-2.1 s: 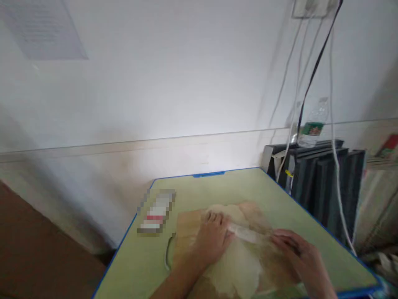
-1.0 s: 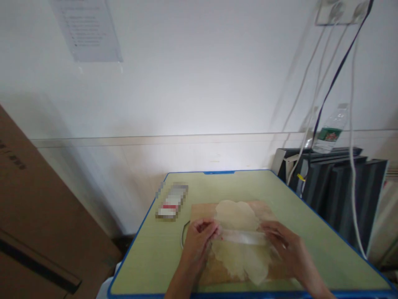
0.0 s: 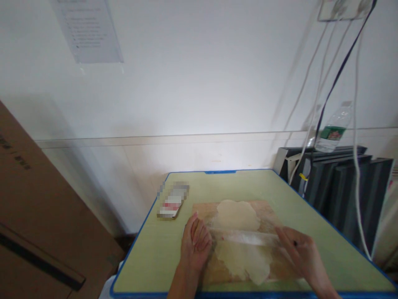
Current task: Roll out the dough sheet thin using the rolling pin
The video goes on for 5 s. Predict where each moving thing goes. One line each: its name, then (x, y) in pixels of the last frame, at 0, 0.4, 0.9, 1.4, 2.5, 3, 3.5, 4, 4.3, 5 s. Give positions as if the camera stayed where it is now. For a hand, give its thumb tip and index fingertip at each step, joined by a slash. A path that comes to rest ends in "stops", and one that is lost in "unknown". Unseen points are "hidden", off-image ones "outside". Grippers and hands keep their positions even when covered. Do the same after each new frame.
floured wooden rolling pin: (246, 238) (248, 238) (249, 237) (251, 238) (246, 238) (240, 238) (237, 236) (236, 235) (236, 237) (232, 230)
left hand: (198, 213)/(191, 237) (208, 220)/(196, 230) (209, 220)/(208, 209) (203, 212)/(214, 204) (227, 239)/(229, 235) (224, 246)/(225, 241) (223, 247)/(225, 239) (222, 247)/(225, 239) (222, 247)/(225, 238) (220, 244)/(225, 234)
right hand: (276, 230)/(289, 251) (277, 227)/(282, 243) (281, 227)/(272, 227) (287, 227)/(282, 223) (278, 229)/(276, 225) (262, 221)/(262, 225) (241, 212)/(237, 214) (241, 212)/(238, 217) (247, 216)/(241, 219) (230, 201)/(226, 197)

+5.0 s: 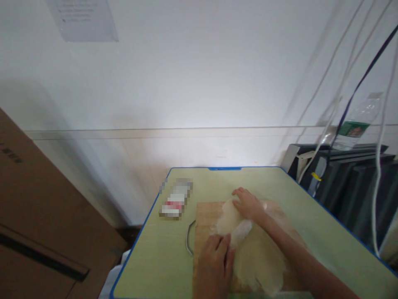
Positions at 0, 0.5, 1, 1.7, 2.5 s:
floured wooden rolling pin: (239, 233) (245, 246) (246, 246) (233, 233) (245, 244)
left hand: (228, 249)/(232, 237) (234, 261)/(237, 245) (236, 260)/(236, 246) (227, 250)/(227, 236) (238, 261)/(236, 245)
right hand: (236, 201)/(232, 196) (255, 222)/(244, 213) (255, 223)/(247, 213) (227, 199)/(226, 192) (253, 221)/(245, 213)

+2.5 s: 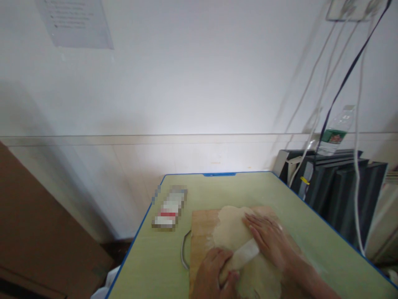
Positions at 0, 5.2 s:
floured wooden rolling pin: (243, 254) (238, 246)
right hand: (250, 229)/(242, 221) (222, 211)/(220, 201)

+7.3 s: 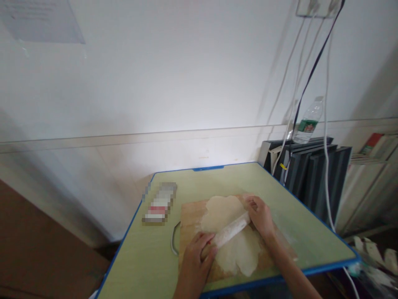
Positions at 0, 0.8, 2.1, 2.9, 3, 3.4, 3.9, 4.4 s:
floured wooden rolling pin: (228, 233) (231, 233) (247, 223) (248, 222) (247, 223) (244, 226) (238, 221) (238, 223)
left hand: (215, 246)/(216, 237) (206, 240)/(213, 239) (237, 191)/(235, 191) (237, 189)/(237, 189) (235, 190)/(235, 189) (230, 194)/(231, 195) (232, 204)/(228, 194) (232, 207)/(224, 195)
right hand: (248, 203)/(246, 202) (250, 207)/(243, 204) (257, 240)/(256, 216) (253, 235)/(251, 220) (251, 236)/(250, 220) (249, 240)/(250, 224) (258, 225)/(250, 217) (266, 224)/(255, 217)

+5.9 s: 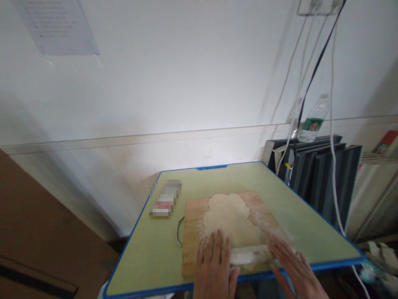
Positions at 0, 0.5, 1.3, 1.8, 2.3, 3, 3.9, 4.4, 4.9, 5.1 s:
floured wooden rolling pin: (244, 256) (233, 243) (208, 222) (216, 228) (229, 232) (208, 221) (225, 222) (219, 225) (212, 214) (209, 212)
left hand: (233, 270)/(231, 237) (228, 261)/(227, 233) (199, 250)/(207, 226) (209, 250)/(216, 227) (229, 256)/(228, 233) (217, 251)/(211, 223) (229, 245)/(231, 228) (227, 250)/(231, 224) (217, 227)/(211, 207) (209, 216)/(206, 203)
right hand: (275, 273)/(271, 246) (241, 231)/(231, 214) (185, 197)/(185, 192) (206, 203)/(205, 196) (226, 217)/(219, 209) (196, 195)/(196, 197) (220, 205)/(215, 202) (226, 207)/(221, 202) (211, 195)/(209, 194) (207, 192)/(206, 189)

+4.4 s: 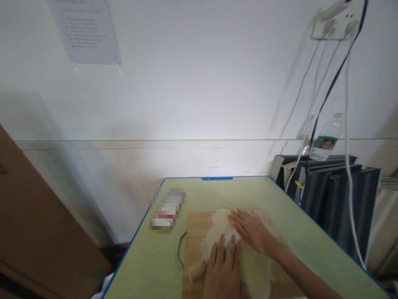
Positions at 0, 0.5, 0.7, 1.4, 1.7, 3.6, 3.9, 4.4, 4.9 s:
floured wooden rolling pin: (225, 244) (217, 231) (214, 228) (216, 238) (225, 251) (235, 229) (236, 232) (237, 233) (238, 235)
left hand: (233, 277)/(238, 245) (222, 247)/(216, 222) (214, 233)/(211, 217) (215, 240)/(211, 225) (219, 259)/(220, 242) (226, 205)/(222, 210) (224, 209)/(222, 213) (226, 214)/(222, 215) (228, 217)/(226, 214)
right hand: (234, 224)/(227, 217) (217, 208)/(214, 207) (212, 205)/(211, 202) (228, 231)/(223, 225) (248, 253)/(239, 246) (251, 216)/(249, 213) (252, 219)/(249, 216) (256, 224)/(250, 221) (256, 232)/(253, 228)

